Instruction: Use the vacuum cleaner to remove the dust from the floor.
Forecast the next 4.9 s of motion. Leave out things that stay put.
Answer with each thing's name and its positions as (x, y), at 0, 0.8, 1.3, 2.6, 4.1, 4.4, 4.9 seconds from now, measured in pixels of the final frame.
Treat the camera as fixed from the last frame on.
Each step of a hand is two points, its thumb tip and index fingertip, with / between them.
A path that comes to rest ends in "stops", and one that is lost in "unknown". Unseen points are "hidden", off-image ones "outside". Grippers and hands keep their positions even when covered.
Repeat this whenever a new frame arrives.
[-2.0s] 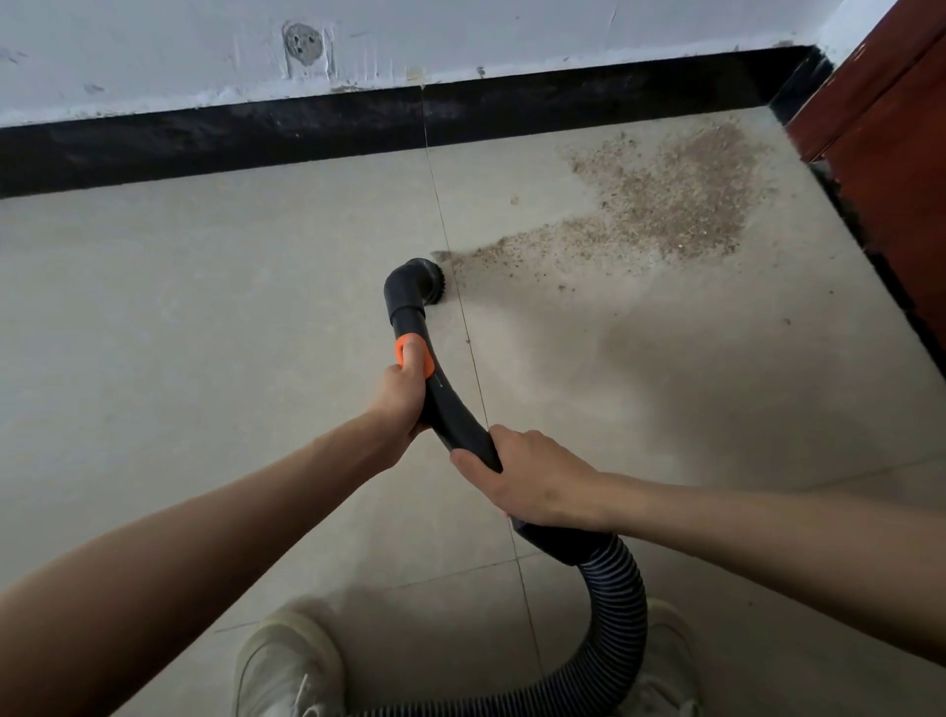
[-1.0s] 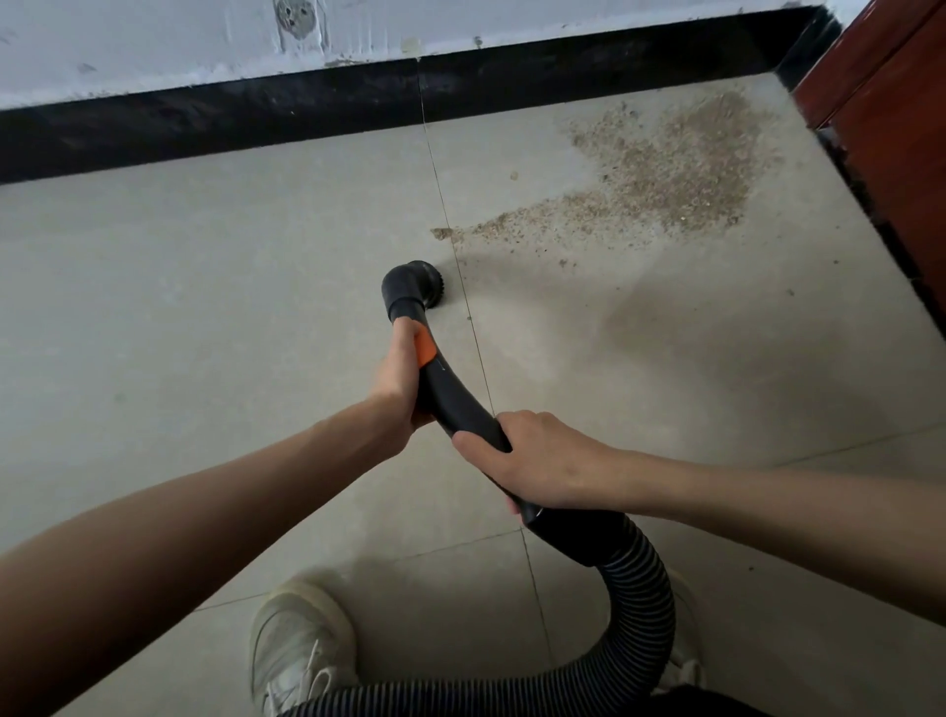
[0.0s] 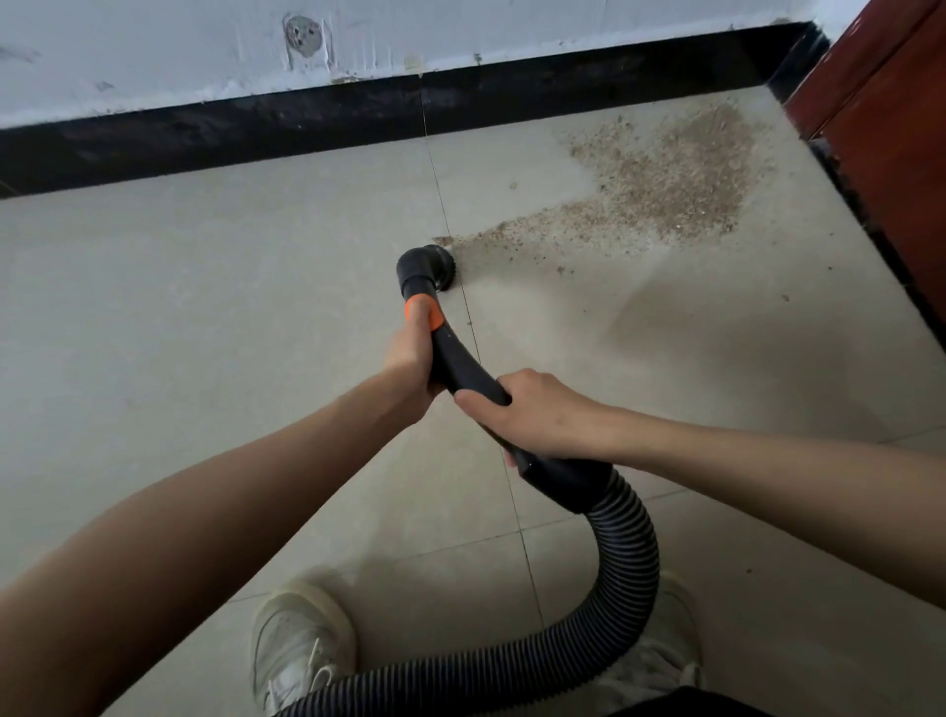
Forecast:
black vacuum hose with orange-trimmed handle and brush nozzle: (466, 373) (493, 381) (511, 313) (662, 261) (614, 334) (655, 331) (693, 291)
left hand: (440, 307)/(449, 331) (461, 302)/(471, 335) (485, 247)/(488, 277) (648, 221)/(627, 249) (572, 283)/(583, 315) (616, 274)/(622, 305) (671, 234)/(666, 262)
right hand: (453, 390)/(495, 431) (477, 396)/(517, 440) (497, 318)/(535, 377) (654, 268)/(688, 303) (624, 352)/(665, 373) (658, 346)/(692, 379) (695, 299)/(726, 338)

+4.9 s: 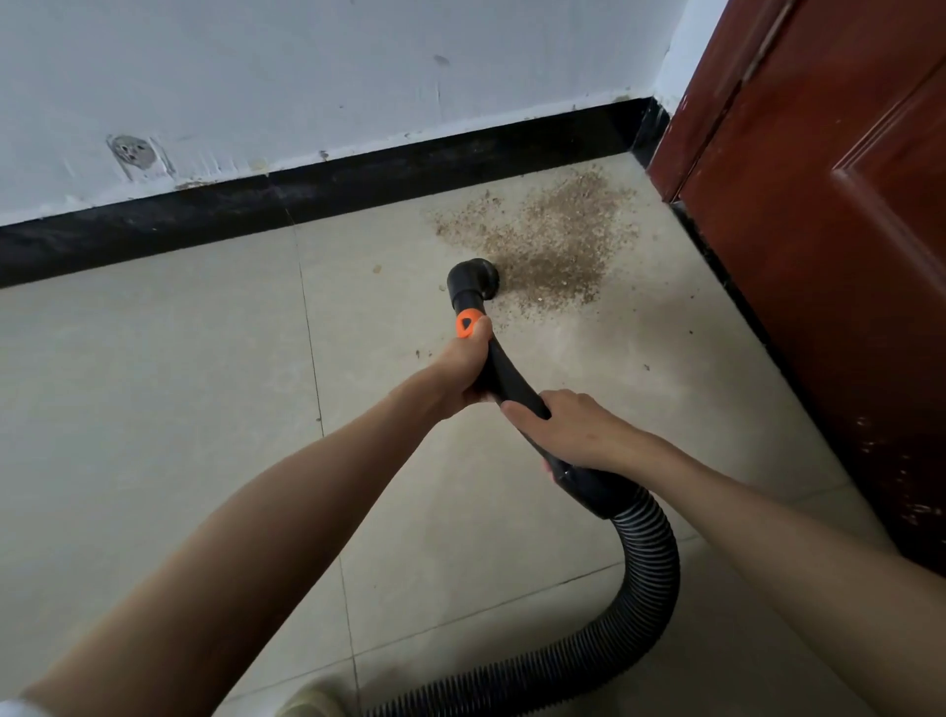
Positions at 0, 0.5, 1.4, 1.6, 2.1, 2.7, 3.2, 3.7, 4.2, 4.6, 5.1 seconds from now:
black vacuum hose with orange-trimmed handle and brush nozzle: (510, 384) (472, 396) (481, 511) (484, 513) (524, 495) (557, 418) (477, 463) (512, 453) (457, 474) (429, 497) (519, 513)
left hand: (491, 325)/(495, 350) (443, 336)/(447, 361) (442, 448)/(461, 471) (440, 446)/(459, 470) (485, 426)/(503, 452) (538, 355)/(546, 386) (433, 385)/(449, 413) (478, 379)/(489, 410) (406, 407)/(417, 437) (365, 437)/(379, 463) (473, 437)/(490, 473)
right hand: (499, 398)/(536, 437) (462, 414)/(503, 451) (481, 544)/(525, 559) (477, 539)/(524, 560) (515, 518)/(559, 548) (548, 434)/(583, 474) (474, 486)/(506, 488) (497, 468)/(533, 492) (447, 487)/(490, 512) (415, 511)/(465, 527) (505, 530)/(547, 556)

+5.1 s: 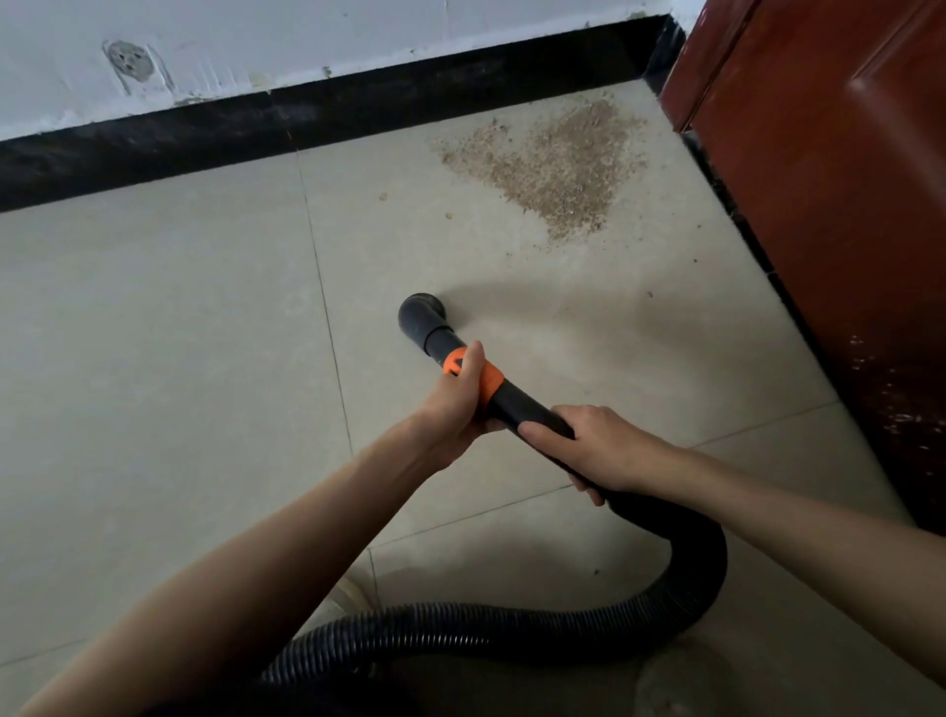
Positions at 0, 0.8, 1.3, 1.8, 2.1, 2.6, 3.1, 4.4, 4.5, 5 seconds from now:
black vacuum hose with orange-trimmed handle and brush nozzle: (525, 412) (588, 338) (602, 397) (639, 427) (664, 433) (748, 466) (712, 389) (771, 333) (788, 333) (793, 355)
left hand: (481, 344)/(496, 381) (563, 291)/(559, 318) (557, 336)/(576, 363) (596, 368)/(612, 391) (615, 375)/(629, 397) (695, 394)/(708, 425) (687, 330)/(684, 361) (778, 268)/(765, 301) (788, 273)/(779, 301) (816, 296)/(791, 321)
right hand: (513, 422)/(551, 448) (578, 344)/(614, 374) (592, 406)/(623, 423) (625, 440)/(669, 475) (649, 445)/(697, 475) (737, 475)/(772, 526) (703, 393)/(734, 427) (772, 309)/(742, 359) (792, 296)/(748, 347) (808, 319)/(767, 373)

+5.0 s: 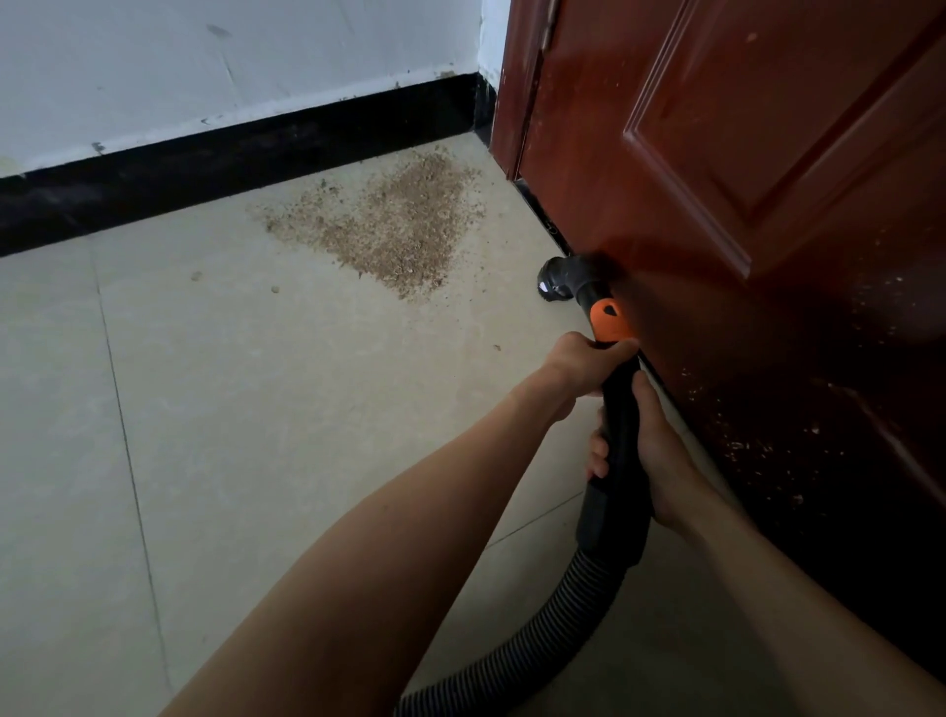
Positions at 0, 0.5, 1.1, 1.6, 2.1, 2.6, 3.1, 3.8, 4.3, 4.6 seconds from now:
black vacuum hose with orange-trimmed handle and brush nozzle: (621, 407) (568, 387) (541, 428) (502, 446) (483, 457) (411, 379) (480, 347) (494, 338) (382, 364) (422, 335)
left hand: (632, 342)/(617, 369) (570, 323)/(562, 341) (535, 364)/(526, 379) (490, 377)/(492, 393) (472, 378)/(472, 388) (379, 318)/(391, 342) (450, 301)/(457, 325) (471, 288)/(477, 316) (351, 321)/(359, 341) (394, 295)/(403, 313)
right hand: (624, 370)/(596, 432) (569, 347)/(551, 410) (535, 391)/(525, 462) (490, 407)/(490, 479) (460, 417)/(469, 490) (383, 395)/(440, 418) (455, 362)/(504, 385) (472, 348)/(510, 378) (349, 376)/(404, 396) (392, 343)/(442, 370)

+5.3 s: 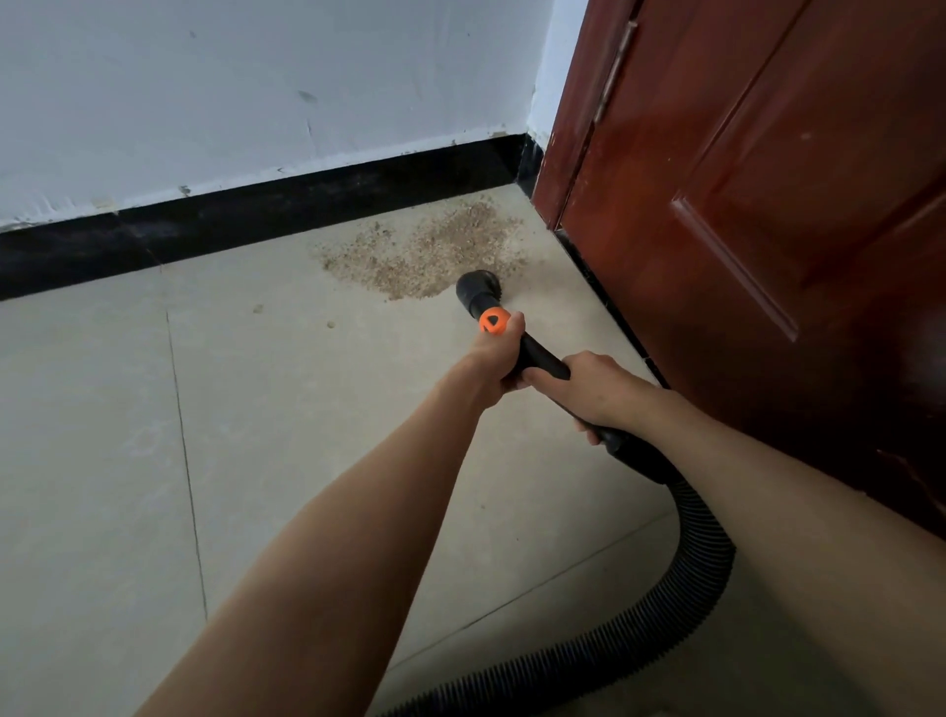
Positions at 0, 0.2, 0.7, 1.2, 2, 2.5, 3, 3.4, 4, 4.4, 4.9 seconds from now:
black vacuum hose with orange-trimmed handle and brush nozzle: (541, 359) (568, 362) (594, 354) (520, 353) (416, 377) (462, 365) (512, 350) (545, 339) (582, 325) (579, 324) (538, 332)
left hand: (521, 318)/(525, 342) (551, 319)/(552, 345) (588, 305)/(575, 327) (511, 316)/(503, 330) (394, 343)/(398, 359) (439, 321)/(447, 344) (490, 302)/(498, 331) (526, 292)/(534, 318) (566, 272)/(569, 303) (571, 273)/(572, 291) (530, 282)/(525, 299)
right hand: (526, 371)/(558, 398) (555, 373)/(581, 398) (579, 357)/(599, 390) (512, 359)/(538, 389) (399, 386)/(444, 408) (447, 370)/(484, 399) (499, 356)/(524, 388) (530, 342)/(551, 377) (574, 310)/(577, 352) (578, 293)/(562, 341) (536, 296)/(525, 348)

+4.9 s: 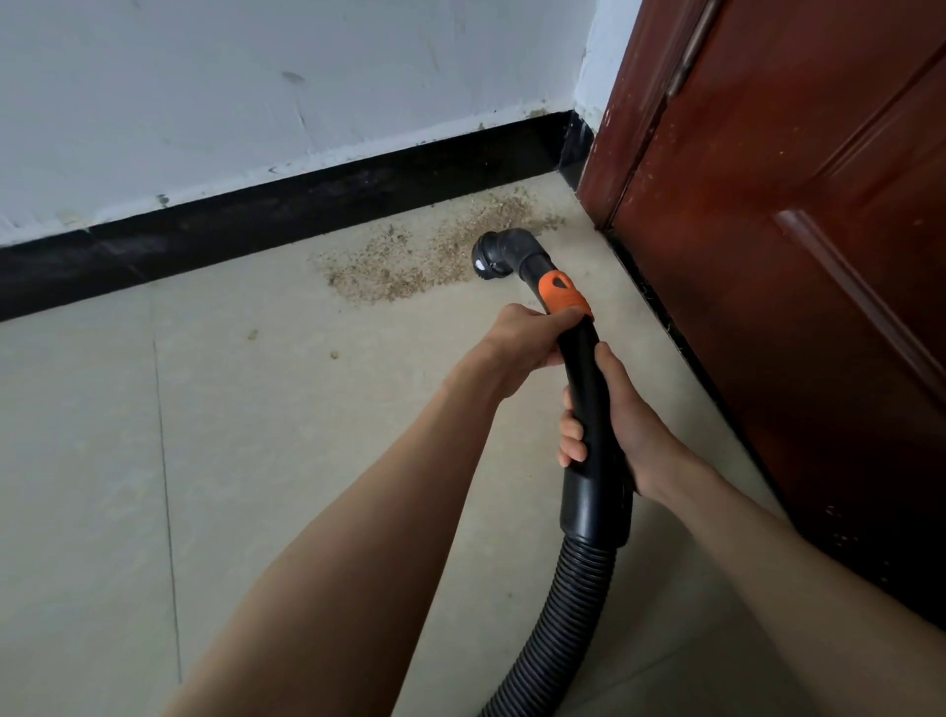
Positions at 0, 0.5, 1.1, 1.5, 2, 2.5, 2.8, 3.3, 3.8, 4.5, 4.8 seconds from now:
black vacuum hose with orange-trimmed handle and brush nozzle: (587, 384) (489, 393) (479, 396) (452, 408) (346, 377) (348, 325) (394, 320) (479, 309) (542, 289) (567, 265) (573, 273)
left hand: (578, 317)/(571, 336) (482, 319)/(474, 339) (474, 316)/(468, 337) (447, 335)/(442, 349) (316, 316)/(333, 349) (315, 284)/(332, 305) (357, 278)/(379, 301) (449, 263)/(464, 289) (519, 234)/(528, 266) (561, 208)/(561, 240) (570, 215)/(567, 246)
right hand: (586, 341)/(569, 410) (483, 354)/(472, 424) (469, 359)/(455, 439) (438, 373)/(431, 449) (320, 391)/(365, 427) (328, 336)/(378, 361) (374, 330)/(425, 353) (464, 316)/(504, 340) (527, 293)/(553, 324) (550, 261)/(562, 305) (557, 270)/(566, 315)

